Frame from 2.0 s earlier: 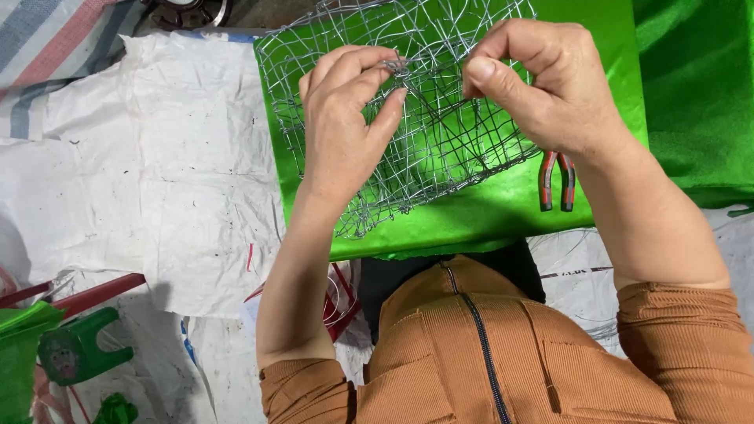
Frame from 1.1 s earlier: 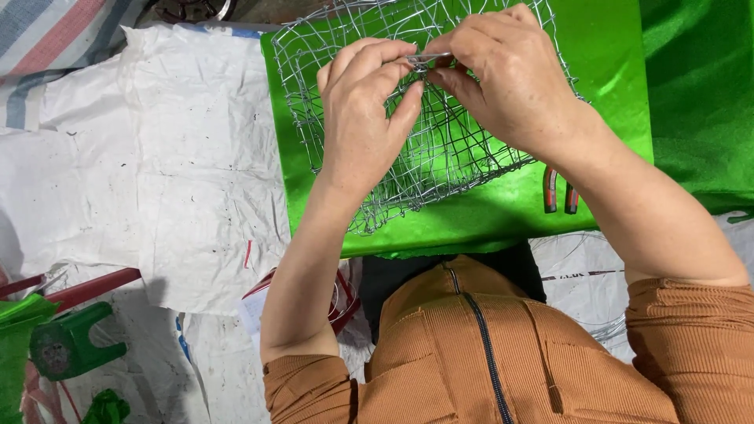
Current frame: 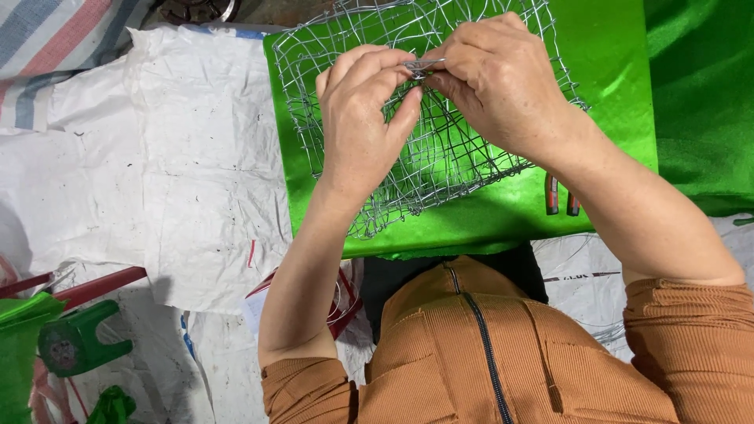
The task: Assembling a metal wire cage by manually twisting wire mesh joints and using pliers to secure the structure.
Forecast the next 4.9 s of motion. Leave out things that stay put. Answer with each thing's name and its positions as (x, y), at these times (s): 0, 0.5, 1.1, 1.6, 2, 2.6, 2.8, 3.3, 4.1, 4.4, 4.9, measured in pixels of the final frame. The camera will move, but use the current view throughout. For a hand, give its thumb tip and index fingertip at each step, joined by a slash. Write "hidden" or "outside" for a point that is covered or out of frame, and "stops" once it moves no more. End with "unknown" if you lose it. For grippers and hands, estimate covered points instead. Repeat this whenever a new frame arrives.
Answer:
left hand: (418, 89)/(412, 79) (418, 89)/(412, 78) (422, 90)/(414, 78) (426, 88)/(415, 78) (424, 89)/(414, 80) (384, 94)/(371, 42) (365, 118)/(353, 78) (347, 144)/(345, 119) (368, 138)/(368, 126) stops
right hand: (416, 71)/(425, 67) (417, 70)/(423, 63) (431, 72)/(434, 68) (426, 69)/(436, 64) (427, 70)/(436, 58) (443, 83)/(446, 70) (442, 84)/(445, 73) (442, 91)/(446, 78) (408, 168)/(406, 162) (412, 175)/(401, 171) (413, 178)/(399, 171)

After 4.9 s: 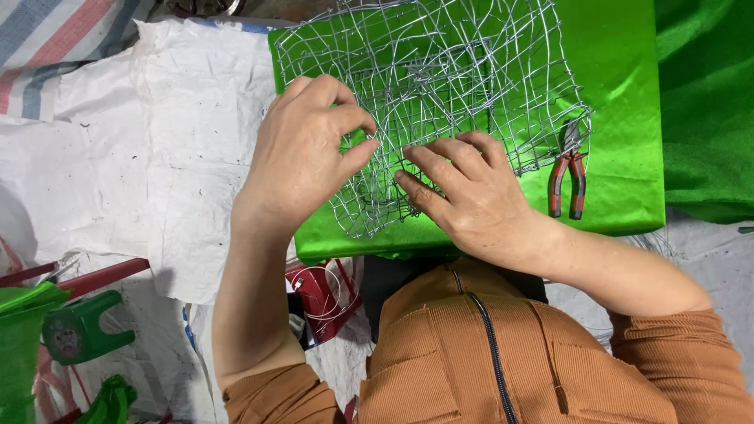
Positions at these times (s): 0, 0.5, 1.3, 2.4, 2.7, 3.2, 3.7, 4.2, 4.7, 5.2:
left hand: (376, 140)/(369, 128) (375, 141)/(362, 137) (380, 144)/(369, 134) (398, 178)/(401, 178) (403, 175)/(404, 182) stops
right hand: (415, 180)/(402, 173) (417, 186)/(403, 179) (408, 164)/(409, 175) (434, 164)/(440, 166) (433, 159)/(442, 164) (436, 152)/(445, 163) stops

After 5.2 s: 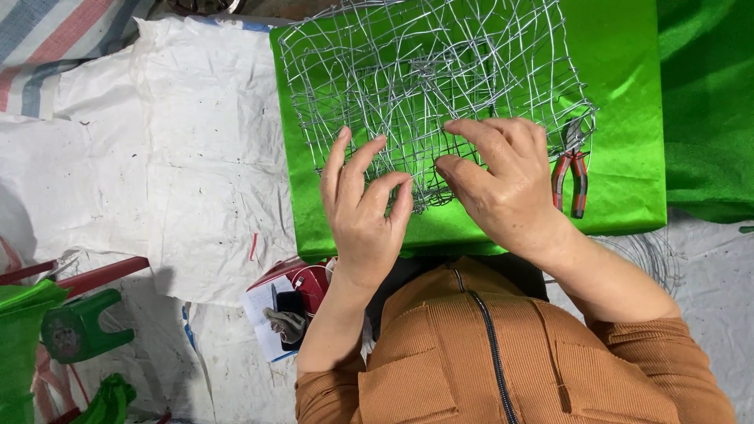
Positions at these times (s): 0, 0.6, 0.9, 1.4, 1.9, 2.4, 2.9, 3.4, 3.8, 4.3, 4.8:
left hand: (404, 170)/(404, 178) (404, 171)/(405, 178) (404, 171)/(406, 178) (401, 173)/(405, 177) (410, 178)/(412, 178) (405, 180)/(410, 181) (377, 199)/(372, 191) (369, 193)/(368, 188) (368, 187)/(368, 191) stops
right hand: (440, 150)/(443, 159) (439, 152)/(444, 160) (446, 154)/(448, 163) (512, 127)/(526, 129) (535, 118)/(546, 117) (560, 105)/(572, 105) (447, 175)/(461, 167) (406, 169)/(421, 169) (407, 167)/(424, 172) (406, 168)/(426, 176) (419, 177)/(436, 163)

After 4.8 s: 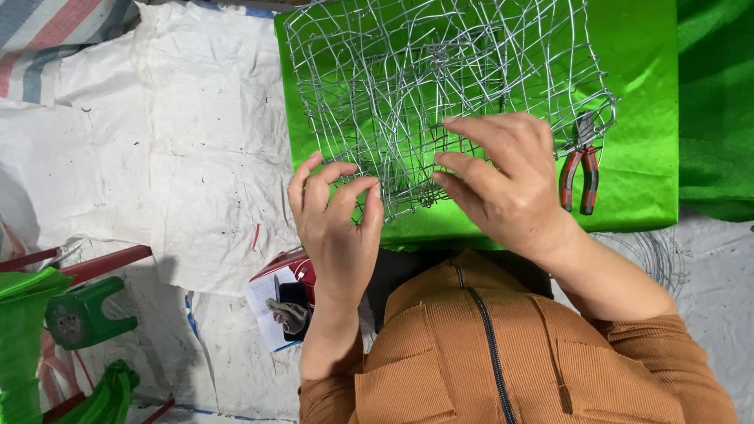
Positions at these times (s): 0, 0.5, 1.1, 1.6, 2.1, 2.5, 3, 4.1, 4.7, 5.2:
left hand: (368, 180)/(373, 180) (374, 191)/(372, 186) (422, 167)/(423, 162) (423, 165)/(425, 168) (420, 160)/(425, 167) (426, 167)/(425, 162) (433, 156)/(426, 160) (433, 157)/(425, 160) (422, 84)/(418, 59) (422, 77)/(423, 57)
right hand: (427, 170)/(445, 155) (472, 135)/(486, 128) (443, 153)/(457, 154) (447, 143)/(458, 150) (450, 148)/(461, 145) (539, 109)/(555, 107) (553, 113)/(576, 97) (545, 101)/(563, 91) (432, 65)/(444, 49) (432, 63)/(447, 58)

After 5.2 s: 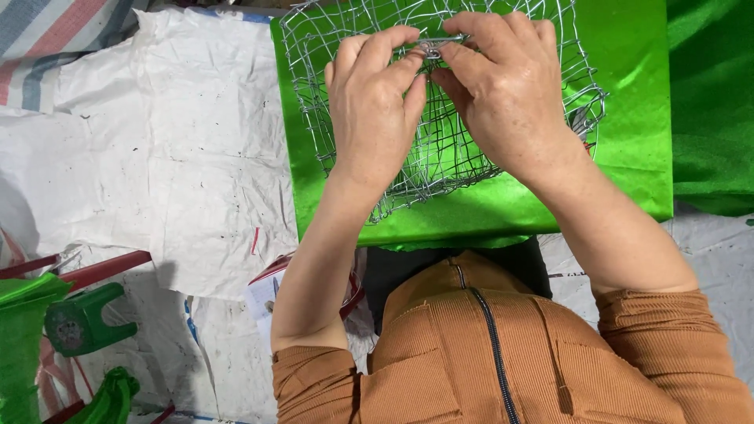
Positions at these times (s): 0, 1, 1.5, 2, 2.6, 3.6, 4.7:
left hand: (419, 74)/(421, 53) (424, 75)/(421, 58) (425, 57)/(428, 51) (426, 54)/(431, 60) (428, 50)/(434, 59) (423, 84)/(418, 44) (382, 164)/(377, 147)
right hand: (430, 59)/(444, 53) (434, 70)/(449, 47) (427, 43)/(439, 43) (423, 39)/(448, 52) (429, 35)/(447, 54) (460, 73)/(472, 40) (413, 113)/(420, 106)

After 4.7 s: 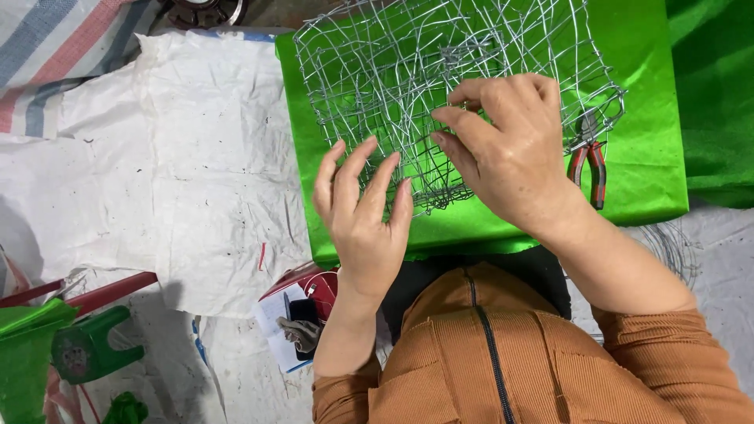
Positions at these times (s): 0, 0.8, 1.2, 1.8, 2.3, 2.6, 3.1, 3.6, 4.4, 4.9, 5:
wire mesh cage: (452, 85) (452, 87) (454, 86) (454, 90) (438, 95) (438, 85) (440, 81) (453, 91) (450, 94) (450, 99) (451, 103)
left hand: (403, 174)/(397, 158) (400, 179)/(399, 170) (402, 179)/(399, 171) (376, 171)/(369, 153) (359, 114)/(362, 108) (357, 123)/(362, 116) (357, 135)/(361, 119) (376, 133)/(379, 122) (343, 195)/(311, 153) (379, 210)/(329, 154) (372, 218)/(326, 159)
right hand: (431, 122)/(440, 115) (403, 112)/(409, 114) (409, 108)/(409, 113) (407, 134)/(415, 118) (459, 165)/(467, 157) (457, 161)/(462, 156) (456, 164)/(458, 156) (463, 165)/(463, 155) (615, 63)/(632, 15) (575, 96)/(589, 33) (586, 113)/(603, 46)

